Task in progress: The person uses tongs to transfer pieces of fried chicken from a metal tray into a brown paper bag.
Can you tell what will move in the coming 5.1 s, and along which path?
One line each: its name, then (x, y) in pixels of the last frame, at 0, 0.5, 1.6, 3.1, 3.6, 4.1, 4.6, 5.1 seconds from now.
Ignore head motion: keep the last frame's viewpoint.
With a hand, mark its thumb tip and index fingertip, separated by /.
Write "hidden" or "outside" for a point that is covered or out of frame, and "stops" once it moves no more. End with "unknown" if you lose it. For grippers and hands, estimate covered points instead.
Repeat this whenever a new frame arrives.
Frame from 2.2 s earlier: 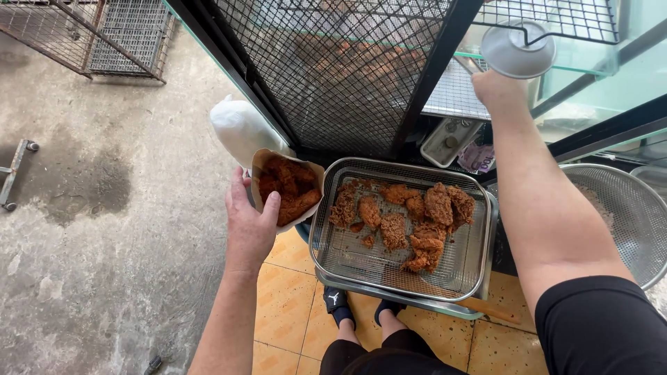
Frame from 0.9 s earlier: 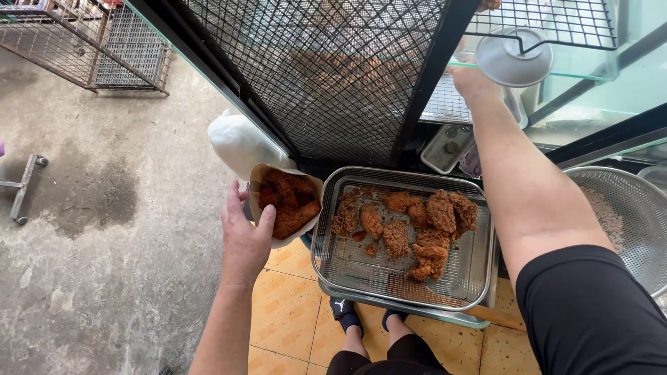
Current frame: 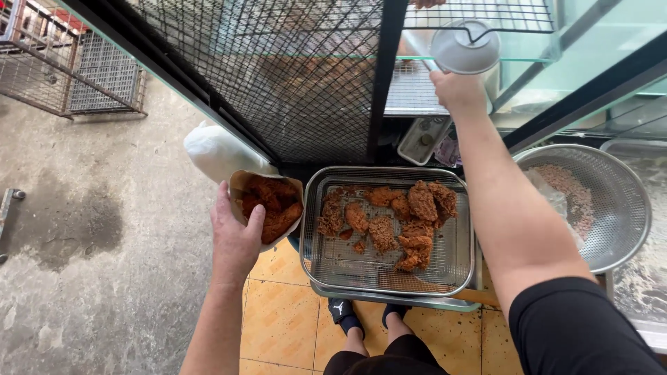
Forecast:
metal tongs: (421, 52) (391, 77) (394, 108) (410, 107) (434, 154) (486, 224) (430, 242) (387, 244)
black-framed sliding mesh door: (297, 81) (297, 81) (297, 81) (297, 81) (310, 71) (461, 68) (433, 132) (433, 132)
long orange fried chicken piece: hidden hidden (379, 74) (384, 76) (400, 70) stops
left hand: (260, 208)/(221, 183) (261, 207)/(219, 183) (253, 219)/(210, 199) (255, 194)/(209, 177) (432, 152)/(390, 114) (519, 181)/(495, 125) (313, 224)/(300, 194) (236, 241)/(218, 216)
right hand: (432, 74)/(440, 84) (407, 97)/(414, 112) (416, 133)/(424, 134) (433, 135)/(424, 141) (455, 184)/(457, 182) (494, 234)/(483, 238) (456, 272)/(461, 257) (406, 271)/(415, 258)

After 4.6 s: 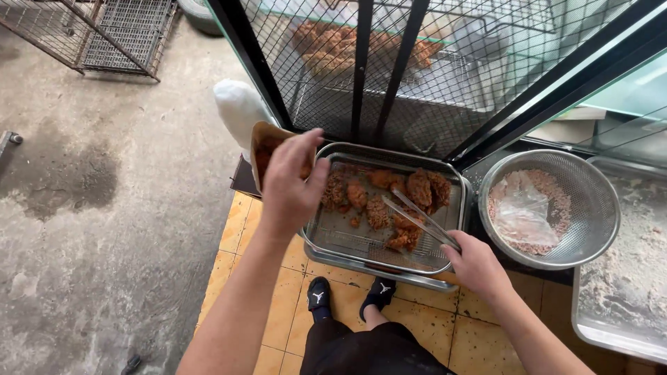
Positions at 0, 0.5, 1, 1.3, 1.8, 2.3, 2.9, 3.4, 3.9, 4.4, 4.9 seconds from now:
metal tongs: (422, 219) (382, 216) (411, 217) (399, 207) (410, 227) (430, 205) (434, 213) (409, 219) (446, 240) (451, 210) (444, 202)
small smooth fried chicken piece: (357, 195) (357, 195) (389, 181) (359, 184) stops
crumbly fried chicken piece: (377, 211) (377, 211) (377, 211) (377, 211) (377, 211) (396, 186) (398, 190) (378, 208) stops
large dark fried chicken piece: (419, 189) (419, 189) (419, 189) (419, 189) (419, 189) (419, 189) (419, 189) (419, 189) (419, 189) (425, 173) (422, 167)
left hand: (327, 161)/(321, 132) (252, 176)/(239, 150) (241, 187)/(238, 175) (283, 213)/(279, 212) (307, 234)/(295, 224) (304, 234)/(290, 224) (278, 194)/(273, 189) (267, 169)/(258, 164) (260, 167)/(249, 157) (256, 169)/(246, 160) (253, 170)/(243, 160)
right hand: (442, 246)/(448, 236) (396, 241)/(406, 232) (434, 250)/(432, 243) (417, 230)/(429, 218) (435, 255)/(436, 238) (457, 228)/(452, 230) (464, 241)/(458, 235) (437, 252)/(441, 235) (469, 266)/(478, 253) (464, 235)/(473, 230) (471, 229)/(468, 225)

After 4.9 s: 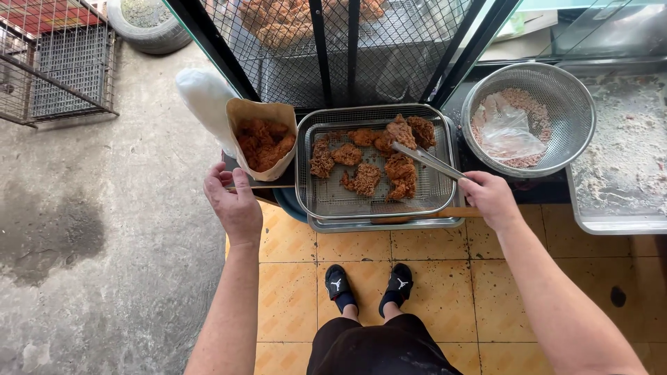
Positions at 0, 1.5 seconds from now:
metal tongs: (429, 161) (414, 168)
large dark fried chicken piece: (400, 133) (379, 153)
right hand: (461, 180)/(457, 177) (442, 179)/(443, 180)

